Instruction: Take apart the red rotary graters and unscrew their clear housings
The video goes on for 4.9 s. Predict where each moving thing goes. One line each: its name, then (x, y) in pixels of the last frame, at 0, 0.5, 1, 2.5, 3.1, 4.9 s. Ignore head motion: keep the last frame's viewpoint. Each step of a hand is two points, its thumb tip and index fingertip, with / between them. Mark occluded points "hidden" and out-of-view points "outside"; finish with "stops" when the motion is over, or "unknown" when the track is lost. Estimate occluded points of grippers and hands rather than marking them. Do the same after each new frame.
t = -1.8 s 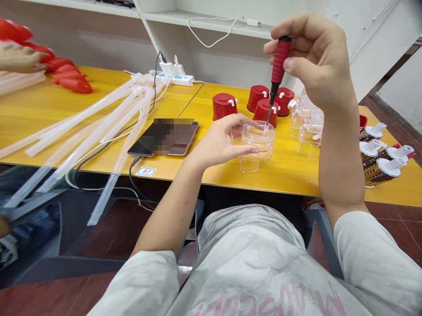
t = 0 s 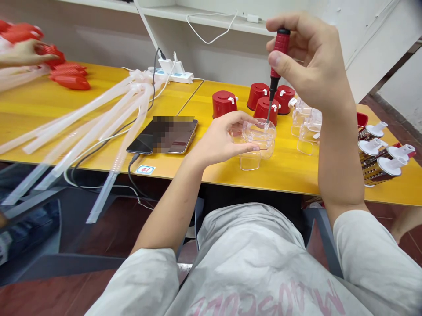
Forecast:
red and black screwdriver: (276, 68) (277, 69) (277, 66) (279, 63) (260, 59) hidden
left hand: (266, 151)/(256, 127) (265, 151)/(256, 127) (266, 151)/(256, 127) (264, 149)/(256, 125) (260, 152)/(251, 111) (270, 143)/(255, 120)
right hand: (269, 65)/(267, 30) (269, 70)/(268, 34) (275, 70)/(265, 24) (279, 69)/(277, 9) (261, 61)/(259, 8) unknown

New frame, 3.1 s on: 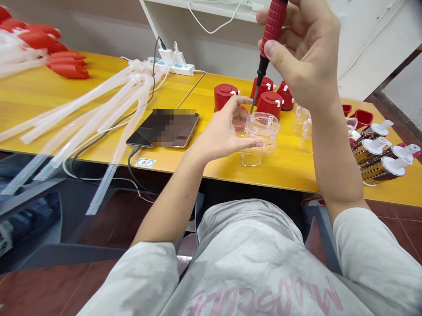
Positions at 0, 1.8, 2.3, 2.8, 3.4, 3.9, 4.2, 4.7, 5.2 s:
red and black screwdriver: (267, 48) hidden (262, 59) (255, 55) (275, 55) (268, 51) (266, 51) (262, 52) (263, 50)
left hand: (263, 148)/(254, 106) (273, 139)/(258, 115) (271, 139)/(258, 115) (266, 148)/(258, 118) stops

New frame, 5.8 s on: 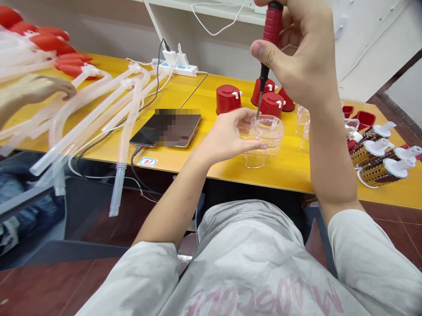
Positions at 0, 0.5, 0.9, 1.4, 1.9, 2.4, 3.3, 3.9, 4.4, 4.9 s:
red and black screwdriver: (268, 51) (269, 51) (268, 51) (269, 48) (265, 51) (269, 49) (267, 49) (286, 41) (318, 66) (312, 90)
left hand: (269, 148)/(261, 120) (267, 147)/(260, 119) (268, 147)/(260, 119) (269, 147)/(261, 119) (268, 147)/(260, 120) (268, 147)/(261, 119) (269, 148)/(261, 118) (268, 147)/(262, 118) (272, 147)/(269, 113) (278, 142)/(272, 118)
right hand: (253, 48)/(253, 10) (266, 45)/(254, 0) (261, 38)/(249, 4) (257, 49)/(253, 8) (261, 62)/outside (272, 50)/outside (279, 58)/outside (301, 28)/outside (319, 67)/(330, 18) (298, 92)/(305, 83)

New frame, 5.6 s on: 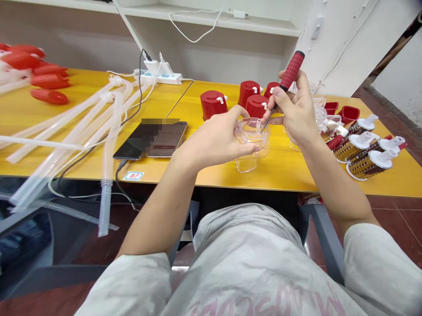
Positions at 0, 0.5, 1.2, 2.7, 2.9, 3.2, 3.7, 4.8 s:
red and black screwdriver: (286, 83) (292, 82) (302, 88) (293, 83) (288, 85) (294, 86) (299, 79) (248, 83)
clear round base plate: (251, 130) (250, 129) (249, 128) (250, 129) (250, 128) (250, 126) (249, 120) (225, 119)
left hand: (259, 150)/(250, 124) (262, 141)/(250, 126) (259, 145)/(248, 124) (256, 145)/(253, 128) (260, 142)/(258, 121) (255, 144)/(254, 121) (252, 138)/(255, 119) (228, 115)/(218, 129)
right hand: (270, 86)/(275, 75) (278, 88)/(284, 71) (289, 94)/(291, 80) (281, 89)/(282, 77) (274, 95)/(280, 79) (279, 96)/(283, 79) (288, 85)/(291, 70) (237, 90)/(243, 83)

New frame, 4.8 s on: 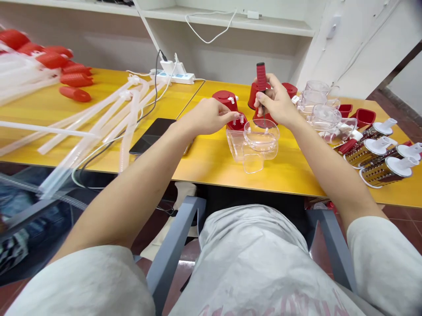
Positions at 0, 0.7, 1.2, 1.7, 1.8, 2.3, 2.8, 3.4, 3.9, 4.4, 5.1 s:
red and black screwdriver: (261, 83) (244, 108) (243, 105) (243, 108) (243, 108) (243, 111) (245, 110) (245, 111) (243, 112) (247, 103) (253, 88)
clear round base plate: (236, 119) (234, 121) (230, 120) (228, 119) (229, 119) (228, 118) (230, 115) (230, 117) (228, 116) (225, 114) (232, 92)
left hand: (239, 115)/(228, 129) (233, 110)/(229, 121) (227, 112)/(227, 120) unknown
right hand: (250, 90)/(255, 83) (240, 121)/(239, 113) (231, 114)/(238, 112) (233, 119)/(236, 112) (233, 120)/(236, 112) (232, 125)/(236, 115) (234, 121)/(240, 115) (234, 122)/(243, 117) (226, 123)/(238, 118) unknown

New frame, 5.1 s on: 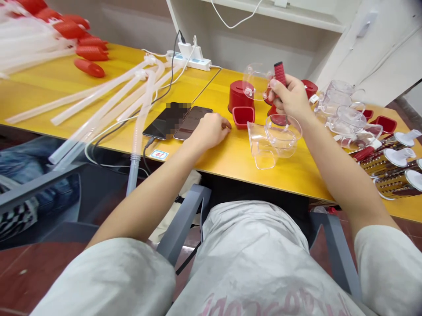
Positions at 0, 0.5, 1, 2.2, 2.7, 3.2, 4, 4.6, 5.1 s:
red and black screwdriver: (280, 81) (341, 90) hidden (351, 182) (383, 166) (391, 146) outside (322, 140) outside
clear grater housing: (272, 141) (272, 141) (272, 141) (308, 144) (307, 122) (306, 123) hidden hidden (355, 140)
clear round base plate: (258, 83) (313, 81) hidden (341, 169) (352, 164) (352, 164) (352, 164) (352, 164) hidden
clear grater housing: (347, 126) (347, 126) (347, 126) (347, 126) (347, 126) (357, 131) (382, 103) (278, 133) (281, 139)
left hand: (227, 130)/(232, 130) (232, 114)/(235, 117) (247, 109)/(245, 109) (313, 151)/(308, 122) (311, 129)/(304, 102) (307, 134)/(298, 105) (288, 112)/(280, 98) (286, 141)/(274, 108) (279, 156)/(278, 117)
right hand: (263, 75)/(276, 88) (325, 81)/(325, 93) unknown

